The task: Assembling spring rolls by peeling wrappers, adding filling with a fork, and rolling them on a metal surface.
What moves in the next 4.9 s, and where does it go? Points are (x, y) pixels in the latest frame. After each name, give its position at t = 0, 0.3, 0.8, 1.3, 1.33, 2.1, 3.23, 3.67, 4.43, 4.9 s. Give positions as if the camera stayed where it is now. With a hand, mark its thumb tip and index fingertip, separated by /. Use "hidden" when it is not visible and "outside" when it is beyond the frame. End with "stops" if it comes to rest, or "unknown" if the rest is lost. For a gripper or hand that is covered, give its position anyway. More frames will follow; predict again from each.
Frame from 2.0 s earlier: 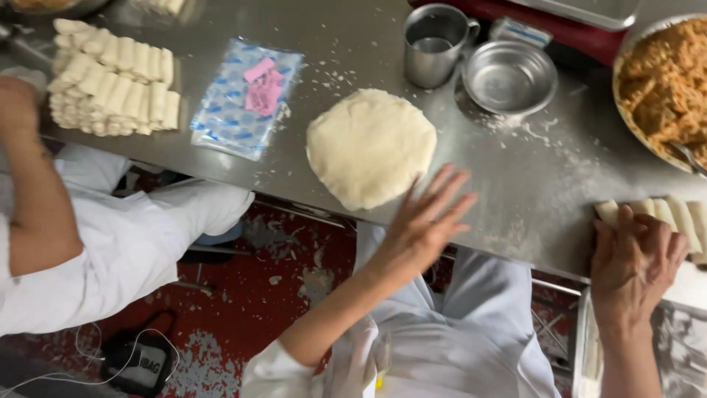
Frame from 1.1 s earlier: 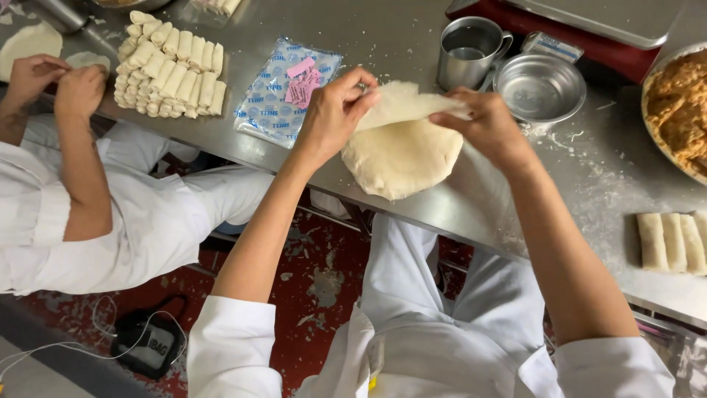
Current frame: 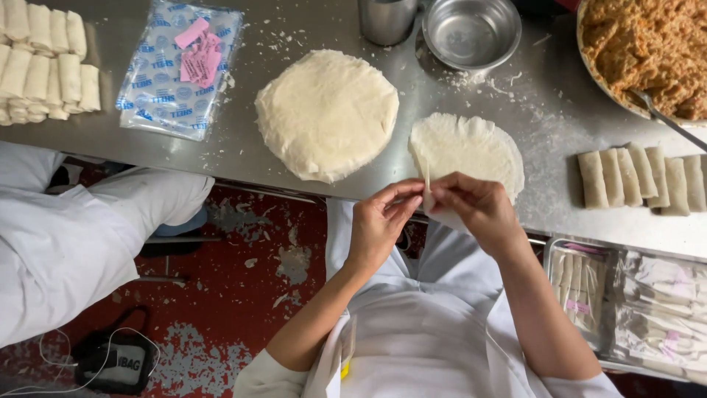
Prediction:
thin round wrapper / spring roll: (468, 164) (471, 161) (468, 156) (459, 160) (456, 159) (446, 184) (423, 38) (471, 137) (464, 147) (523, 91)
thin round wrapper: (468, 164) (471, 161) (464, 155) (460, 161) (457, 160) (403, 190) (323, 110) (327, 115) stops
left hand: (420, 201)/(423, 185) (420, 196)/(423, 181) (417, 193)/(414, 181) (422, 196)/(413, 187) (417, 194)/(410, 191) (362, 187)/(378, 152) (338, 122)/(335, 77) (407, 144)/(407, 109) (466, 181)/(478, 175) (486, 74)/(508, 60)
right hand: (432, 194)/(426, 192) (431, 185)/(424, 189) (415, 189)/(413, 193) (417, 181)/(411, 184) (416, 183)/(412, 186) (485, 188)/(469, 161) outside (471, 153)/(450, 119) (456, 64)/(463, 48) (574, 110)/(548, 77)

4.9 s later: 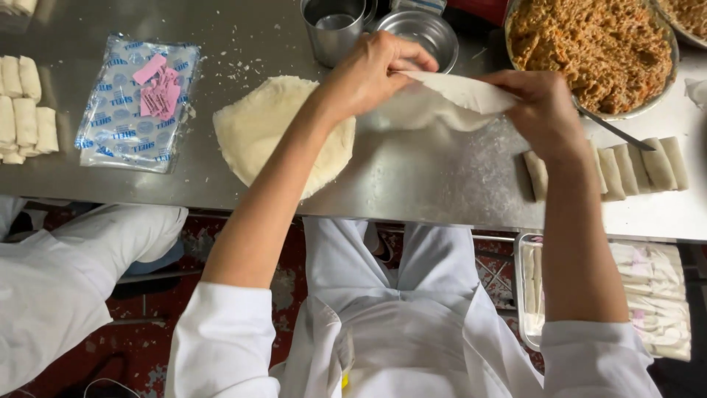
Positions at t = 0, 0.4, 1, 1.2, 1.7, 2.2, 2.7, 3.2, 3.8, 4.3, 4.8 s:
thin round wrapper / spring roll: (455, 97) (429, 177) (427, 189) (447, 187) (436, 173) (437, 173) (436, 172) (438, 172) (435, 171) (434, 172) (434, 177)
metal fork: (610, 127) (610, 127) (610, 127) (610, 127) (593, 107) (576, 87) (608, 70) (622, 41) (616, 79) (654, 49) (658, 52)
left hand: (418, 85)/(435, 71) (391, 211)/(425, 205) (414, 217)/(444, 202) (414, 217)/(454, 206) (421, 222)/(400, 161) (428, 218)/(423, 162) (426, 215)/(423, 166) (428, 216)/(426, 168) (437, 214)/(432, 171) (435, 217)/(430, 175) (434, 219)/(429, 179)
right hand: (503, 111)/(476, 83) (474, 216)/(454, 171) (393, 173)/(378, 125) (401, 160)/(392, 112) (649, 106)/(643, 102) (611, 107)/(590, 88) (649, 75)/(623, 60) (645, 57)/(633, 43) (631, 89)/(615, 73) (666, 70)/(666, 60) (671, 66)/(671, 57)

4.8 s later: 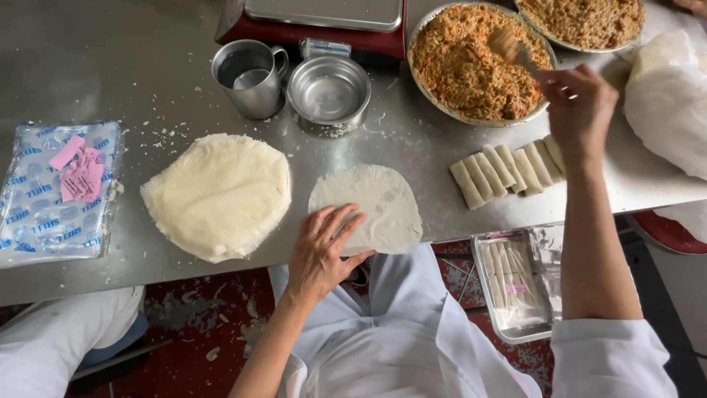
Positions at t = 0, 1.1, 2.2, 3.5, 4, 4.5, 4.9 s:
thin round wrapper / spring roll: (367, 209) (359, 210) (363, 199) (356, 190) (366, 187) (345, 187) (348, 191)
metal fork: (530, 66) (403, 225) (490, 111) (519, 119) stops
left hand: (376, 248)/(362, 212) (366, 254)/(332, 215) (347, 199)/(334, 191) (333, 222)/(330, 220) (351, 222)/(359, 208) (358, 233)/(360, 196) (360, 233)/(356, 203)
right hand: (544, 76)/(541, 69) (437, 226)/(418, 222) (498, 116)/(488, 113) (343, 219)/(327, 198) (408, 212)/(391, 205) (371, 217)/(360, 215) (311, 138)/(316, 113)

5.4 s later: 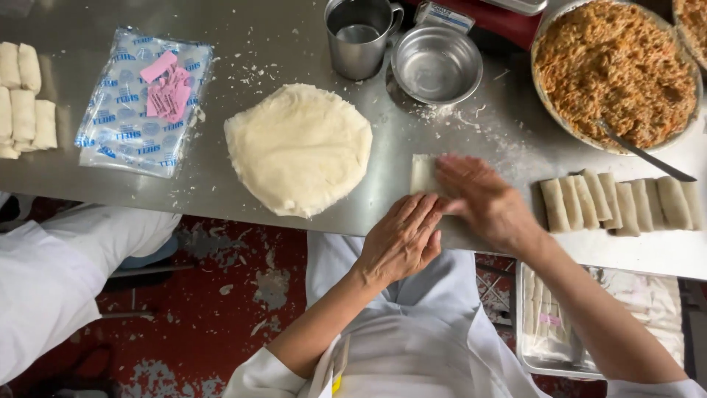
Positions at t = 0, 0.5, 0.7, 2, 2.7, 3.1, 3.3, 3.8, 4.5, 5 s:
thin round wrapper / spring roll: (429, 177) (425, 194) (444, 192) (452, 174) (463, 169) (482, 160) (497, 237) (625, 253) (640, 257) outside
left hand: (440, 234)/(445, 203) (439, 234)/(442, 210) (438, 222)/(445, 190) (428, 192)/(444, 168) (435, 179)/(447, 161) (440, 165)/(448, 142) (430, 238)/(461, 218) (555, 270)/(560, 231) (585, 274)/(601, 248) (492, 250)/(502, 210)
right hand: (444, 203)/(440, 161) (424, 210)/(410, 160) (460, 192)/(455, 167) (452, 197)/(449, 180) (459, 173)/(452, 167) (464, 162)/(469, 151) (478, 239)/(469, 223) (557, 254)/(559, 236) (571, 262)/(565, 248) (680, 208)/(688, 206)

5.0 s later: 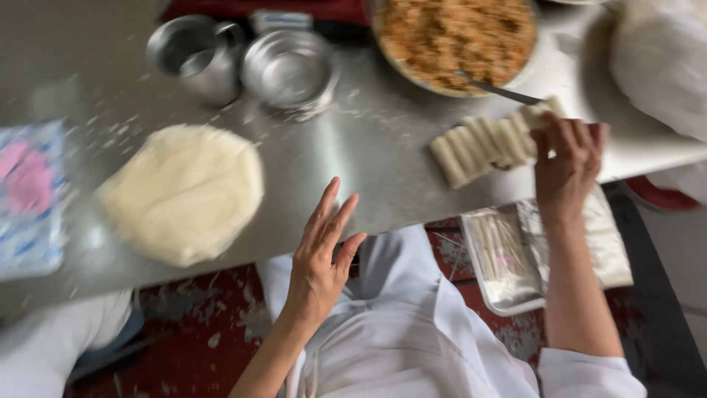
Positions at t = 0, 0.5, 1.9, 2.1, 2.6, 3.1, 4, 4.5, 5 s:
thin round wrapper: (183, 193) (183, 193) (303, 189) (311, 160) (325, 201) (328, 202) (337, 206) (331, 201) (330, 202)
metal fork: (499, 91) (499, 91) (499, 91) (499, 91) (499, 91) (499, 91) (499, 91) (499, 91) (526, 32)
left hand: (360, 236)/(348, 197) (148, 281)/(96, 265) (249, 190)/(258, 160) (256, 165)/(258, 169) (293, 252)/(292, 233) (319, 260)/(319, 221) (326, 252)/(335, 220) (322, 246)/(343, 219) (318, 252)/(285, 211)

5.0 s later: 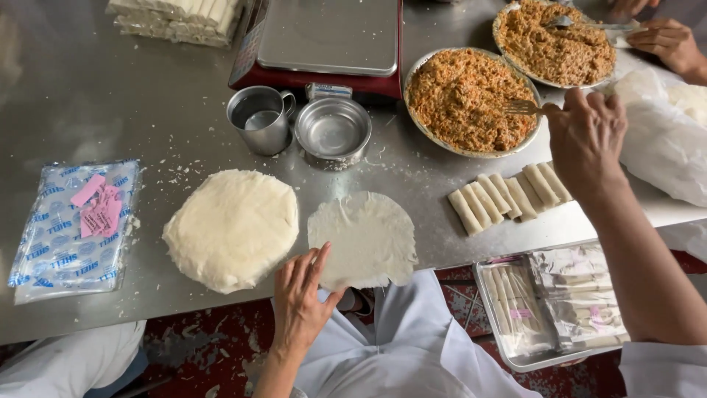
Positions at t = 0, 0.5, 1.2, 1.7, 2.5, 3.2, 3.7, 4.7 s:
thin round wrapper: (362, 239) (363, 239) (364, 237) (361, 240) (358, 246) (354, 224) (354, 231) (356, 230)
metal fork: (535, 108) (487, 135) (517, 123) (380, 254) (390, 256) (505, 154) (505, 154) hidden
left hand: (350, 283)/(326, 243) (358, 282)/(352, 240) (360, 281)/(353, 241) (350, 285)/(314, 243) (364, 281)/(354, 274) (350, 256)/(346, 239) (326, 263)/(320, 250) (344, 261)/(342, 251)
right hand: (558, 109)/(554, 111) (500, 143)/(490, 131) (517, 132)/(519, 121) (414, 259)/(403, 255) (429, 249)/(409, 239) (402, 225)/(396, 206) (390, 252)/(381, 233) (356, 251)/(334, 215)

